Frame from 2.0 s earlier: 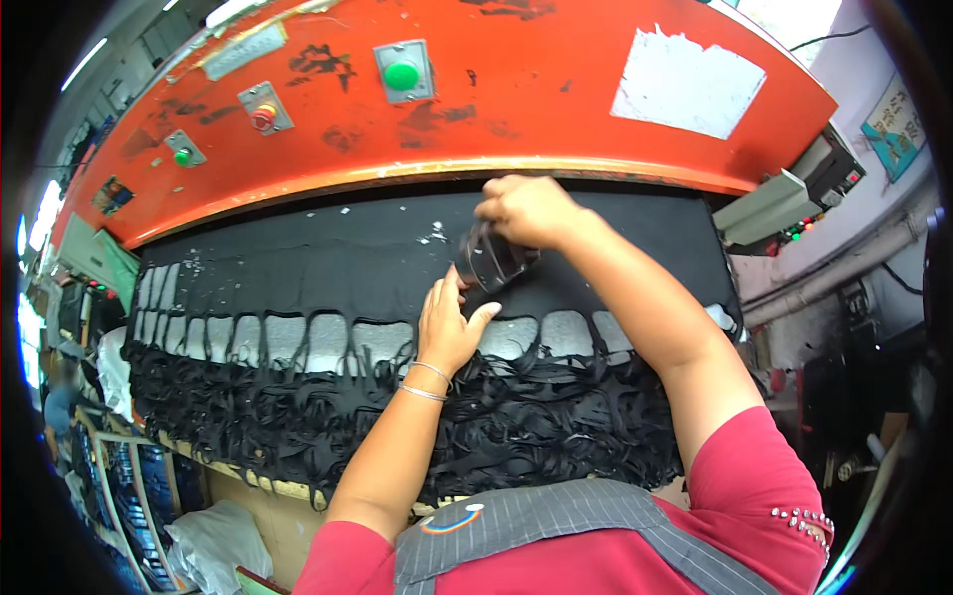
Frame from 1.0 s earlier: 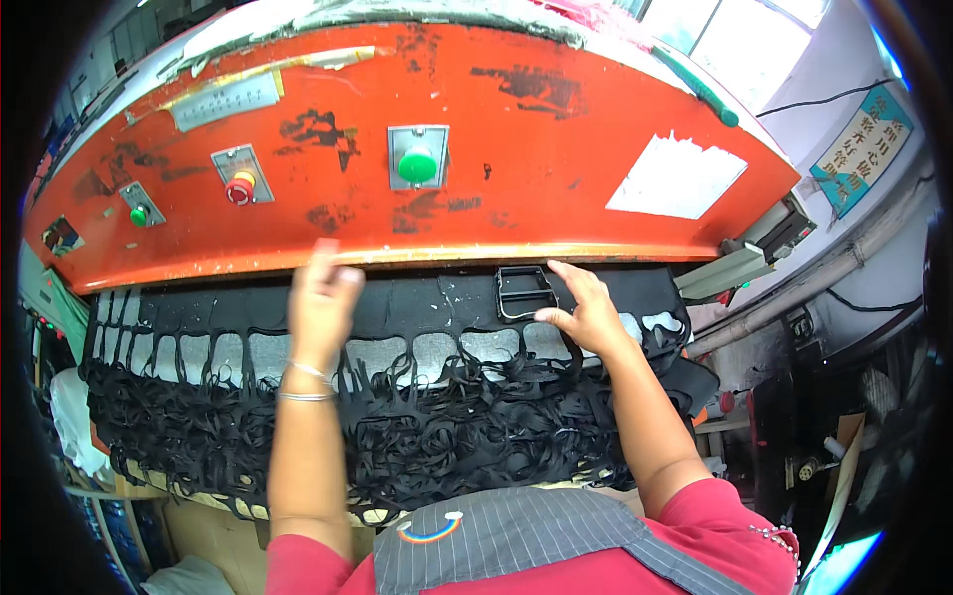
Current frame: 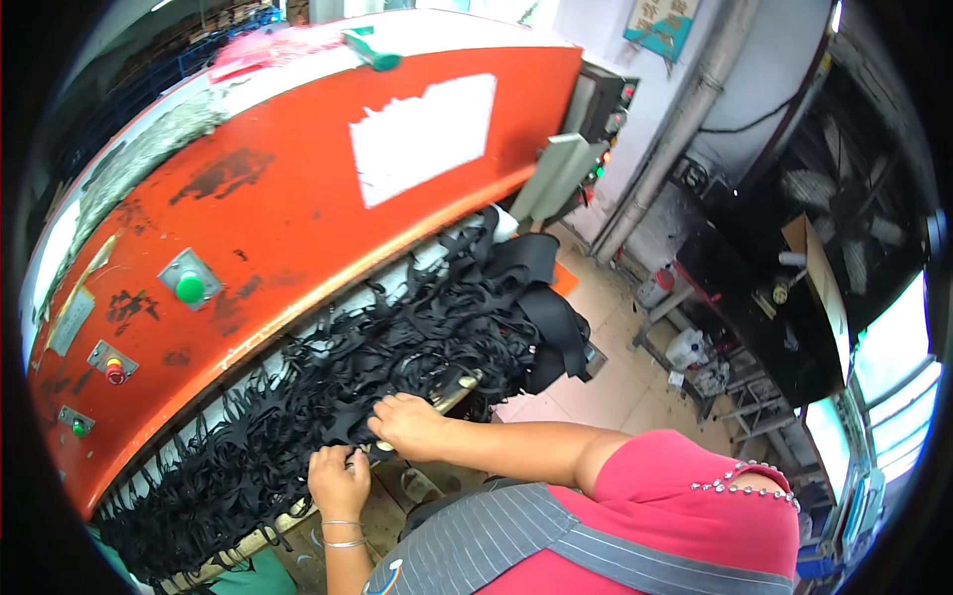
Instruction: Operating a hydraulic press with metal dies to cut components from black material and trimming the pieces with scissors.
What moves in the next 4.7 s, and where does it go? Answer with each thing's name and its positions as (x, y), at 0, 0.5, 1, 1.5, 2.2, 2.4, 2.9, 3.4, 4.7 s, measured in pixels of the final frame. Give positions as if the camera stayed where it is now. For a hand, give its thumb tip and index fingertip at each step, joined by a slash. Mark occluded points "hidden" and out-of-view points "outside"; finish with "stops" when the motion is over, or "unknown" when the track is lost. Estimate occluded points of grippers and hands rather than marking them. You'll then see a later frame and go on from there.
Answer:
metal cutting die: (323, 266) (321, 256) (342, 281) (360, 247) (379, 264) (376, 266) hidden hidden (397, 258)
left hand: (359, 455)/(352, 455) (315, 324)/(307, 333) (349, 308)/(346, 308) (356, 308)/(330, 287) (361, 316)/(346, 300) (321, 333)/(309, 317) (94, 428)/(79, 423) (372, 477)/(369, 471) (423, 279)/(418, 282)
right hand: (397, 443)/(385, 429) (333, 301)/(328, 292) (339, 291)/(316, 290) (362, 245)/(362, 249) (400, 305)/(400, 267) (398, 307)/(398, 267) (190, 311)/(201, 286) (458, 480)/(439, 439) (390, 270)/(373, 272)

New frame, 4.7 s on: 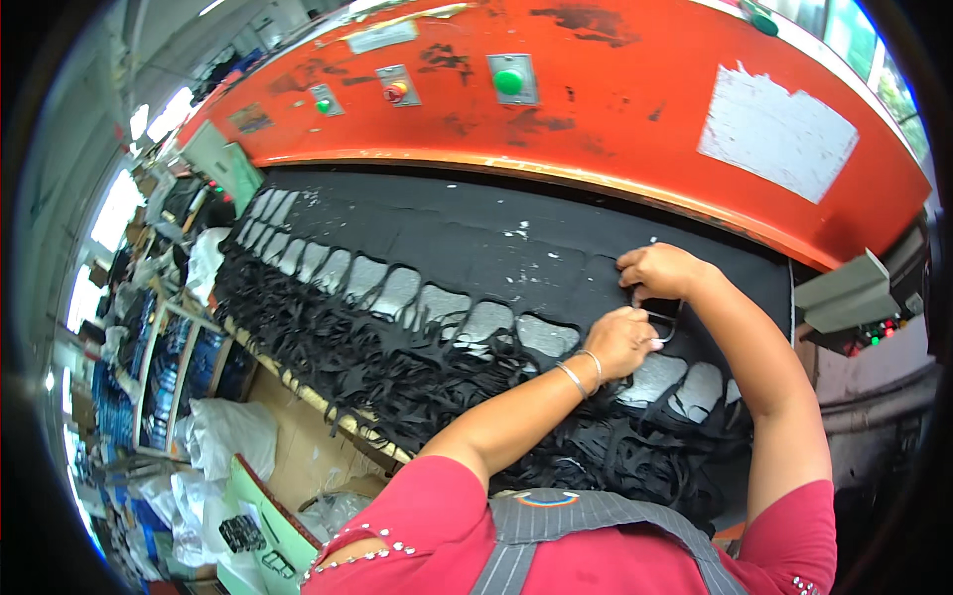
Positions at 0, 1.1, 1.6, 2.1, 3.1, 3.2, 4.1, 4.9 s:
metal cutting die: (657, 309) (643, 300) (640, 286) (700, 301) (664, 312) (666, 311) hidden (697, 271)
left hand: (658, 344)/(652, 341) (663, 351)/(654, 348) (652, 318)/(649, 305) (654, 339)/(661, 318) (288, 163)/(259, 164) (268, 163)/(238, 170) (502, 443)/(498, 440) (616, 370)/(613, 370)
right hand: (642, 300)/(626, 285) (657, 338)/(657, 323) (634, 285)/(615, 272) (706, 309)/(720, 284) (456, 258)/(496, 229) (406, 229)/(445, 204) (511, 466)/(517, 446) (640, 294)/(660, 277)

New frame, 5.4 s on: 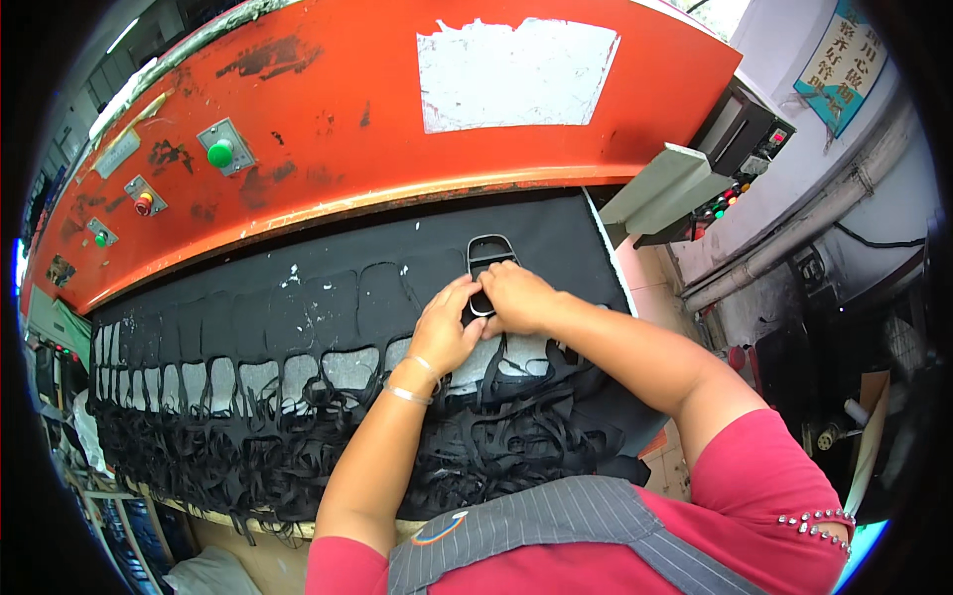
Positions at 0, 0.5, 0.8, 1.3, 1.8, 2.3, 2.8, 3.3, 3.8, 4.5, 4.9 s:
metal cutting die: (493, 271) (509, 259) (517, 290) (556, 270) (553, 265) (557, 261) (557, 261) (557, 261) (557, 261) (557, 266) (566, 282)
left hand: (480, 320)/(481, 294) (497, 299)/(498, 287) (498, 307)/(490, 293) (509, 322)/(501, 293) (511, 316)/(490, 284) (416, 334)/(399, 288) (75, 355)/(72, 346) (376, 513)/(378, 503) (439, 515)/(426, 513) (471, 465)/(463, 459) (468, 473)/(461, 464)
right hand: (485, 332)/(487, 287) (509, 324)/(499, 285) (502, 277)/(483, 267) (571, 269)/(572, 257) (570, 260)/(576, 235) (569, 260)/(590, 238) (146, 324)/(155, 298) (445, 538)/(441, 495) (504, 518)/(492, 484) (569, 327)/(552, 285) (582, 328)/(560, 294)

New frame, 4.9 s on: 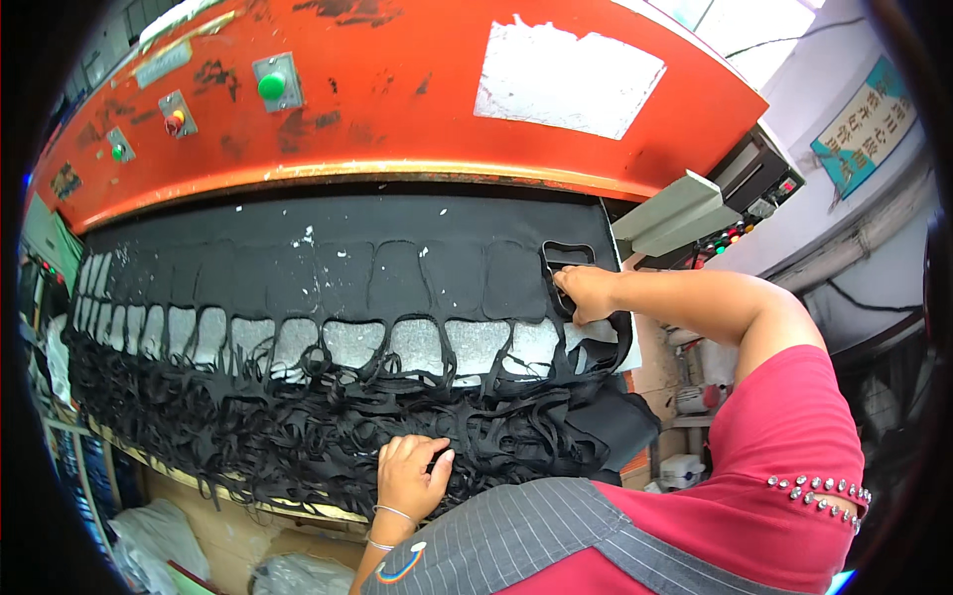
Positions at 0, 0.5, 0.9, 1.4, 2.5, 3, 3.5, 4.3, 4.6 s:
metal cutting die: (572, 277) (573, 281) (563, 283) (563, 283) (563, 283) (563, 283) (560, 276) (627, 251) (531, 407)
green-handled hammer: outside outside outside outside (626, 349) outside outside stops
layered black fabric sheet: (350, 320) (350, 320) (350, 320) (350, 320) (350, 320) (350, 320) (350, 320) (350, 320) (363, 300)
left hand: (452, 457)/(446, 446) (453, 460)/(446, 446) (453, 464)/(445, 448) (449, 463)/(442, 445) (449, 466)/(442, 443) (452, 476)/(446, 458) (438, 469)/(434, 458) (542, 322)/(545, 311) (582, 247)/(596, 248)
right hand: (581, 324)/(563, 288) (580, 326)/(569, 299) (589, 31)/(586, 36) outside (607, 435)/(617, 415) outside (520, 276)/(545, 246) (628, 258)/(620, 259) (546, 439)/(549, 434)

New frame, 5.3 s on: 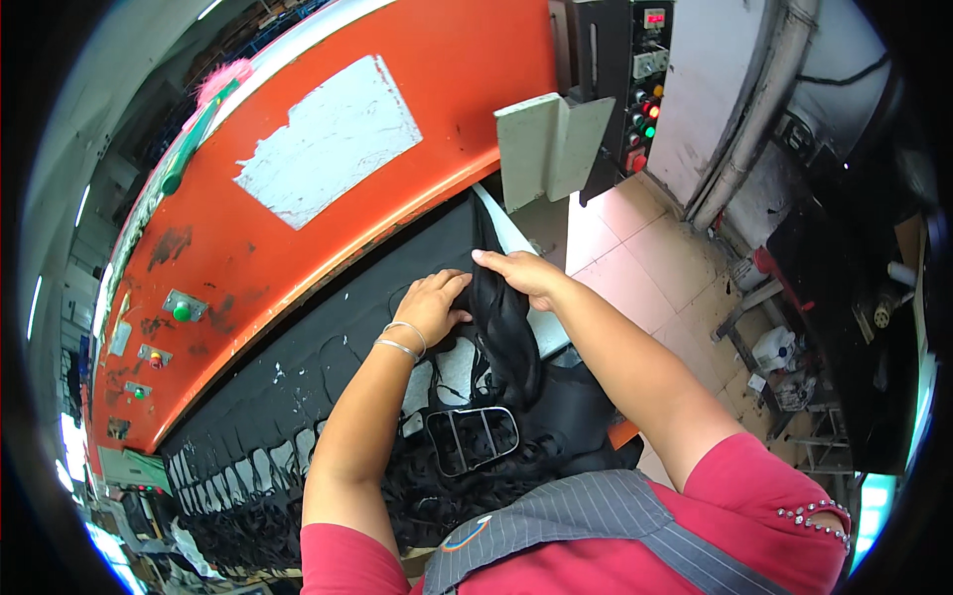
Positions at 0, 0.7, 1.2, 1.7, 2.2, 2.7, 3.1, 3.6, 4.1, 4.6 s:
layered black fabric sheet: (357, 394) (345, 406) stops
stack of black cut pieces: (463, 292) (417, 322) (352, 468) (363, 440) (469, 332) (468, 408) (308, 469) (328, 388) (324, 382) (316, 494)
left hand: (462, 316)/(466, 279) (416, 335)/(428, 324) (373, 480)/(382, 483) (339, 420)/(343, 404) (465, 318)/(436, 304) (481, 410)/(443, 390) (318, 473)/(286, 442) (318, 390)/(321, 391) (331, 404)/(337, 401) (333, 508)/(323, 504)
right hand: (476, 258)/(486, 281) (501, 290)/(494, 268) (416, 315)/(444, 295) (428, 314)/(442, 280) (484, 311)/(455, 287) (489, 279)/(473, 289) (378, 338)/(389, 323) (361, 292)/(365, 309) (371, 317)/(391, 307) (364, 362)/(385, 350)

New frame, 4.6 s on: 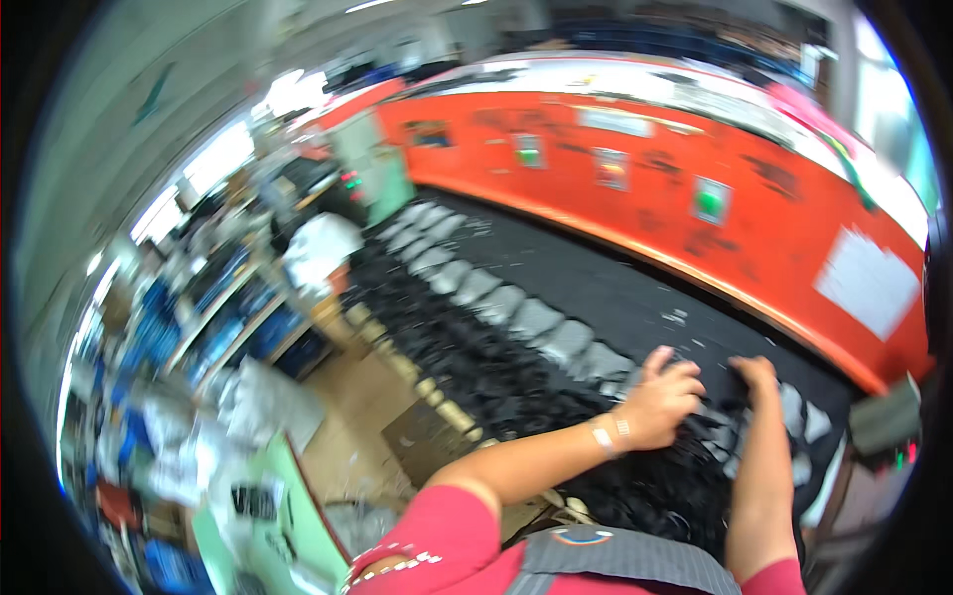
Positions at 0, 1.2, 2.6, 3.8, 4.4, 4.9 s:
stack of black cut pieces: (688, 399) (610, 307) (645, 300) (605, 381) (609, 367) (606, 361)
left hand: (674, 419)/(689, 411) (605, 327)/(618, 282) (619, 337)/(637, 336) (595, 375)/(599, 368) (598, 379)/(604, 360) (601, 365)/(628, 346)
right hand: (731, 360)/(736, 368) (731, 333)/(749, 332) (683, 308)/(678, 317) (630, 310)/(663, 305) (624, 278)/(653, 265) (565, 44)/(574, 34)

